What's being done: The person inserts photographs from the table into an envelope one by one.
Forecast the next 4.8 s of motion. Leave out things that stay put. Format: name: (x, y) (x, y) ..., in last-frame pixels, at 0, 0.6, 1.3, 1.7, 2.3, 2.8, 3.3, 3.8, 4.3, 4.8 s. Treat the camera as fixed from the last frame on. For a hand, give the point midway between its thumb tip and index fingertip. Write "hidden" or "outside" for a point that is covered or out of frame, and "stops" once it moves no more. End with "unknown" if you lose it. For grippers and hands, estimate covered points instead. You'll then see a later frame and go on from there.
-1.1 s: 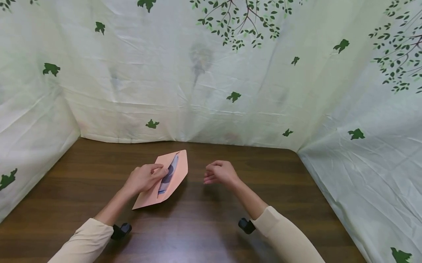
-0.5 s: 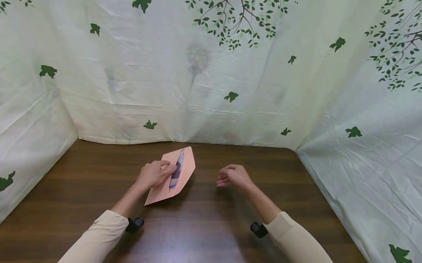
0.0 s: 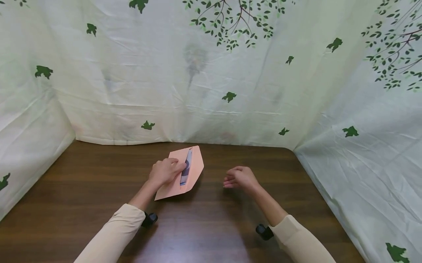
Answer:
left hand: (175, 161) (177, 162) (167, 159) (148, 160) (135, 163) (131, 161) (128, 160) unknown
right hand: (220, 172) (221, 173) (224, 173) (232, 172) (240, 167) (243, 164) (244, 164) unknown

